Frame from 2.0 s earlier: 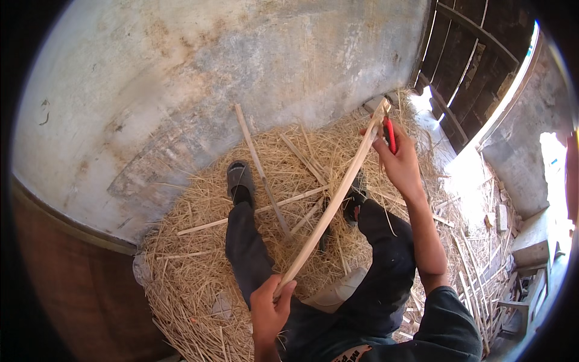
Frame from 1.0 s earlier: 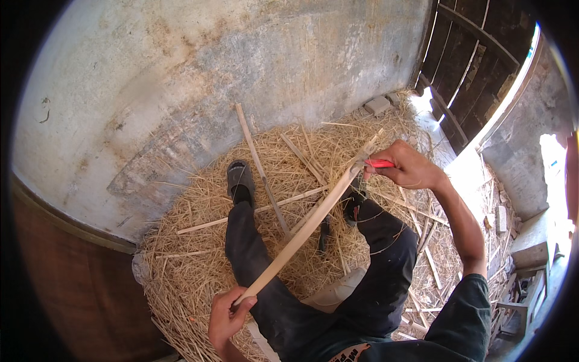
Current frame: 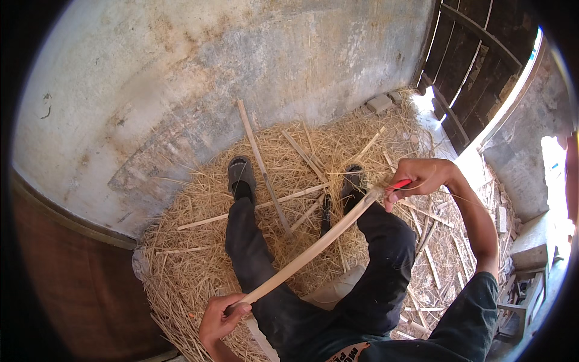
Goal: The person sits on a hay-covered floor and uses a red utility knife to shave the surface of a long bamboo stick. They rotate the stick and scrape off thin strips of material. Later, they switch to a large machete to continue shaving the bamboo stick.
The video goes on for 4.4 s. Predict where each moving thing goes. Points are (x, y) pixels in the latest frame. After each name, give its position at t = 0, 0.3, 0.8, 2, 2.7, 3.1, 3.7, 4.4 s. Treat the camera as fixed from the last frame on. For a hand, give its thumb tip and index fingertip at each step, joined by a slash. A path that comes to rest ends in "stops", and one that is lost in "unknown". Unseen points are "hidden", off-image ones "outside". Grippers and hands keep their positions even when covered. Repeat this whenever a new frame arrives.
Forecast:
long bamboo stick: (306, 257) (303, 258) (294, 248) (294, 241) (297, 240) (309, 240) (309, 229) (313, 227)
red utility knife: (399, 185) (391, 192) (377, 175) (373, 170) (382, 165) (378, 162) (369, 165) (373, 173)
left hand: (251, 308)/(249, 300) (251, 307)/(250, 300) (252, 298)/(249, 296) (251, 296)/(249, 295) (256, 295)/(252, 294) (275, 305)/(269, 302) (315, 241)/(304, 224) (311, 244)/(306, 229)
right hand: (390, 203)/(387, 209) (388, 205)/(382, 205) (368, 183)/(373, 175) (378, 174)/(373, 168) (378, 170)/(376, 164) (368, 165)/(369, 155) (354, 164)/(360, 147) (349, 165)/(351, 149)

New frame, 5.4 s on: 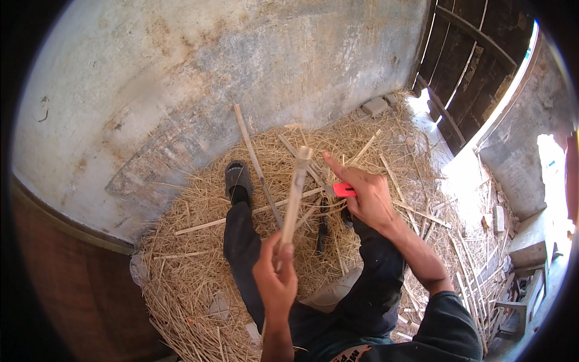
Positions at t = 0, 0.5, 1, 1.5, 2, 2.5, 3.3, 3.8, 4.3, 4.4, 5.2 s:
long bamboo stick: (289, 230) (272, 240) (259, 240) (256, 242) (292, 237) (306, 240) stops
red utility knife: (345, 190) (405, 143) (435, 121) (436, 151) (390, 159) (370, 169) (370, 169) (366, 180) (343, 229) (338, 230) (340, 224)
left hand: (294, 246)/(287, 234) (271, 254)/(265, 242) (259, 257)/(253, 244) (257, 258)/(252, 246) (288, 253)/(286, 242) (302, 257)/(303, 244) (304, 264)/(300, 247) (303, 262)/(298, 243) (307, 259)/(301, 239) stops
right hand: (350, 191)/(334, 157) (387, 142)/(380, 128) (426, 123)/(425, 119) (432, 149)/(428, 147) (372, 156)/(362, 148) (344, 174)/(337, 158) (347, 173)/(338, 160) (360, 184)/(358, 158) (337, 236)/(341, 220) (333, 239)/(337, 221) (335, 232)/(339, 218)

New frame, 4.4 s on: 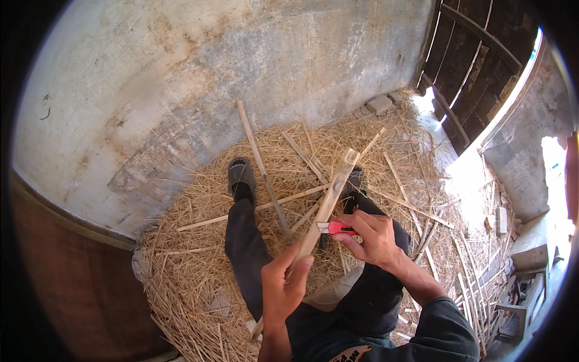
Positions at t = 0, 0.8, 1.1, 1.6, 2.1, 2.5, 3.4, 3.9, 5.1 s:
long bamboo stick: (311, 237) (311, 240) (310, 246) (310, 248) (310, 249) (306, 249) (312, 252) (306, 250) (314, 244)
red utility knife: (340, 229) (342, 223) (354, 195) (356, 195) (355, 195) (361, 189) (374, 182) (428, 162) (373, 179)
left hand: (310, 257)/(304, 237) (311, 256)/(306, 240) (309, 261)/(305, 249) (309, 264)/(310, 254) (308, 266)/(307, 254) (308, 261)/(302, 249) (313, 264)/(307, 252) (307, 265)/(301, 252) (314, 265)/(304, 247)
right hand: (334, 238)/(339, 220) (336, 231)/(340, 217) (346, 207)/(351, 195) (349, 201)/(356, 189) (354, 203)/(350, 197) (337, 202)/(347, 174) (355, 183)/(356, 184) (412, 159)/(410, 156) (351, 184)/(352, 196)

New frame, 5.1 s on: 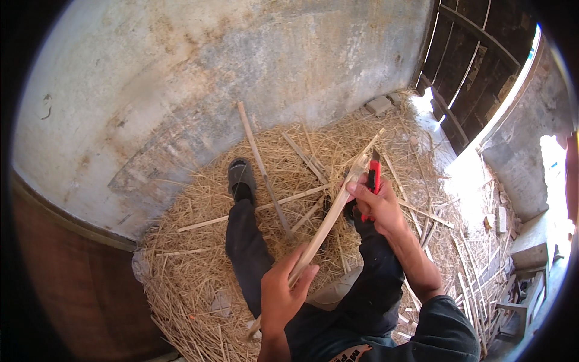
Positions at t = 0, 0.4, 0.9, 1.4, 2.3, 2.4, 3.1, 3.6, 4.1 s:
long bamboo stick: (316, 243) (314, 227) (319, 211) (321, 208) (326, 213) (330, 225) (324, 211) (327, 209) (335, 232)
red utility knife: (373, 178) (388, 168) (336, 238) (330, 240) (344, 223) (367, 191) (337, 243) (335, 242) (382, 175)
left hand: (316, 264)/(306, 246) (291, 268)/(286, 259) (302, 258)/(298, 250) (309, 257)/(302, 246) (310, 266)/(305, 259) (309, 274)/(306, 269) (309, 262)/(306, 253) (311, 263)/(308, 252) (310, 287)/(310, 281)
right hand: (352, 183)/(353, 195) (376, 162)/(366, 165) (330, 248)/(330, 229) (326, 250)/(327, 230) (342, 225)/(344, 210) (362, 195)/(363, 183) (330, 253)/(333, 235) (329, 251)/(334, 234) (373, 178)/(377, 168)

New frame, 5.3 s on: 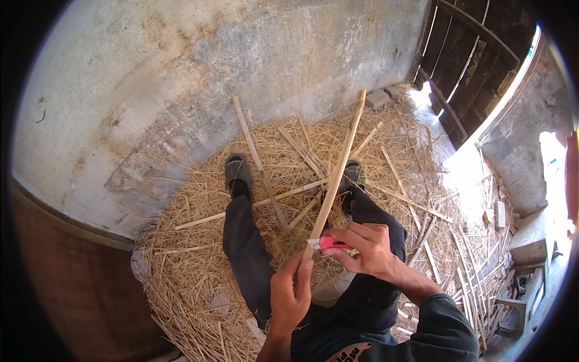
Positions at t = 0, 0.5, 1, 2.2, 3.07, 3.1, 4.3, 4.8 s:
long bamboo stick: (326, 208) (324, 210) (330, 233) (326, 210) (331, 235) (332, 235) (323, 235) (322, 236)
red utility knife: (333, 243) (343, 220) (377, 161) (334, 242) (376, 161) (378, 165) (388, 161) (390, 157)
left hand: (308, 260)/(311, 253) (304, 268)/(310, 261) (307, 286)/(313, 279) (313, 265)/(308, 256) (312, 289)/(311, 281) (311, 288)/(310, 280) (312, 280)/(301, 274) (309, 282)/(301, 275)
right hand: (326, 252)/(331, 234) (342, 217)/(346, 206) (380, 162)/(370, 166) (329, 249)/(335, 233) (381, 160)/(368, 172) (382, 160)/(367, 173) (369, 158)/(371, 148) (372, 158)/(373, 149)

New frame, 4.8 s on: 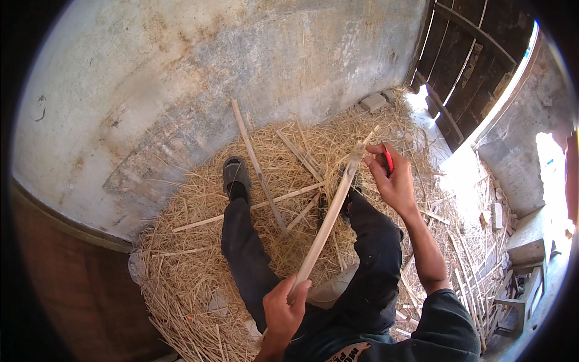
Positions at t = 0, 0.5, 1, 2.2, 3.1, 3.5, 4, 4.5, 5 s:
long bamboo stick: (321, 237) (323, 238) (318, 243) (330, 212) (338, 190) (337, 188) (340, 191) stops
red utility knife: (387, 159) (379, 159) (371, 165) (370, 190) (336, 241) (334, 238) (338, 237) (339, 240) (337, 242)
left hand: (308, 282)/(300, 275) (310, 281)/(301, 273) (306, 281)/(297, 274) (305, 260)/(303, 241) (302, 257)/(308, 245) (307, 258)/(309, 244) (307, 261)/(309, 247) (308, 265)/(310, 251) (306, 269)/(308, 255)
right hand: (370, 160)/(371, 151) (372, 162)/(376, 156) (372, 171)/(368, 161) (345, 197)/(338, 192) (326, 253)/(331, 231) (329, 250)/(331, 226) (332, 248)/(336, 225) stops

